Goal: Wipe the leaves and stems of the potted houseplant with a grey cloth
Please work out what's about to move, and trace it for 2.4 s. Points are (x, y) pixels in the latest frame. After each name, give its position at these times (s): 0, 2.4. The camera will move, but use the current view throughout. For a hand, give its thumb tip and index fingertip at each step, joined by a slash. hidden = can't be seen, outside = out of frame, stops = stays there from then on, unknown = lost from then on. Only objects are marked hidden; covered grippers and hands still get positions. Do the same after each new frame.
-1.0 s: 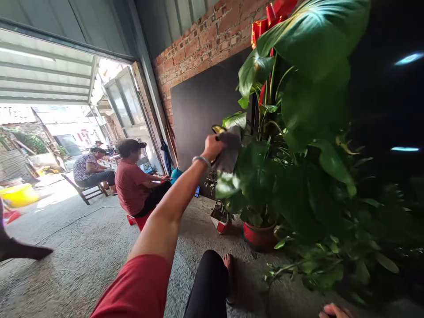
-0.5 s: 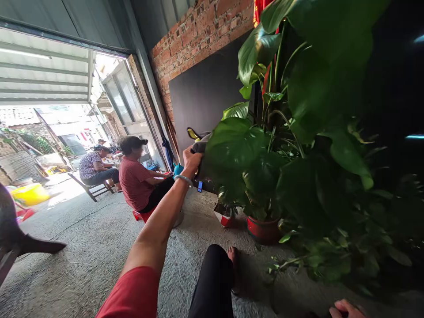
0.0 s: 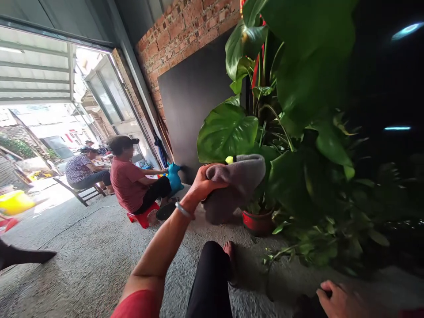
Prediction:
grey cloth with yellow trim: (232, 184) (271, 241)
left hand: (227, 184)/(223, 173) (284, 239)/(273, 225)
right hand: (323, 285)/(316, 292) (336, 290)/(327, 291)

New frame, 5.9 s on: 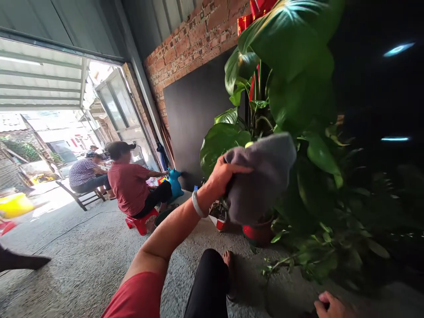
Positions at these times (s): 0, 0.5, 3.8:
grey cloth with yellow trim: (258, 177) (302, 164) (277, 225)
left hand: (254, 165)/(245, 155) (298, 160)/(286, 148) (270, 217)/(269, 207)

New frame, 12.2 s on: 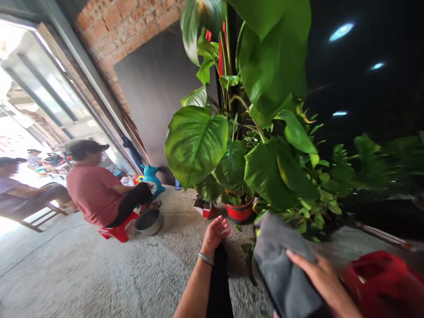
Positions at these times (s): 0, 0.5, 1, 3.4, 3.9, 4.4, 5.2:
grey cloth with yellow trim: hidden (243, 269) (243, 242) (254, 217) (255, 216) (253, 220) (299, 246)
left hand: (220, 218)/(221, 217) (226, 223)/(226, 223) (244, 246)/(245, 234) (250, 221)/(246, 208) (250, 214)/(252, 202) (252, 214)/(251, 205) (293, 241)/(299, 225)

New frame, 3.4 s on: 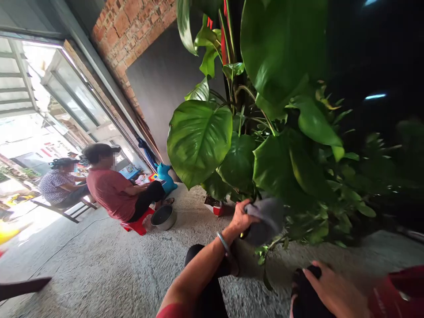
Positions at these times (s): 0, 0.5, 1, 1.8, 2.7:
grey cloth with yellow trim: (265, 218) (266, 216) (264, 221) (318, 254) (248, 188)
left hand: (261, 222)/(256, 207) (261, 214)/(262, 202) (262, 214)/(262, 205) (310, 248)/(317, 230) (237, 192)/(242, 174)

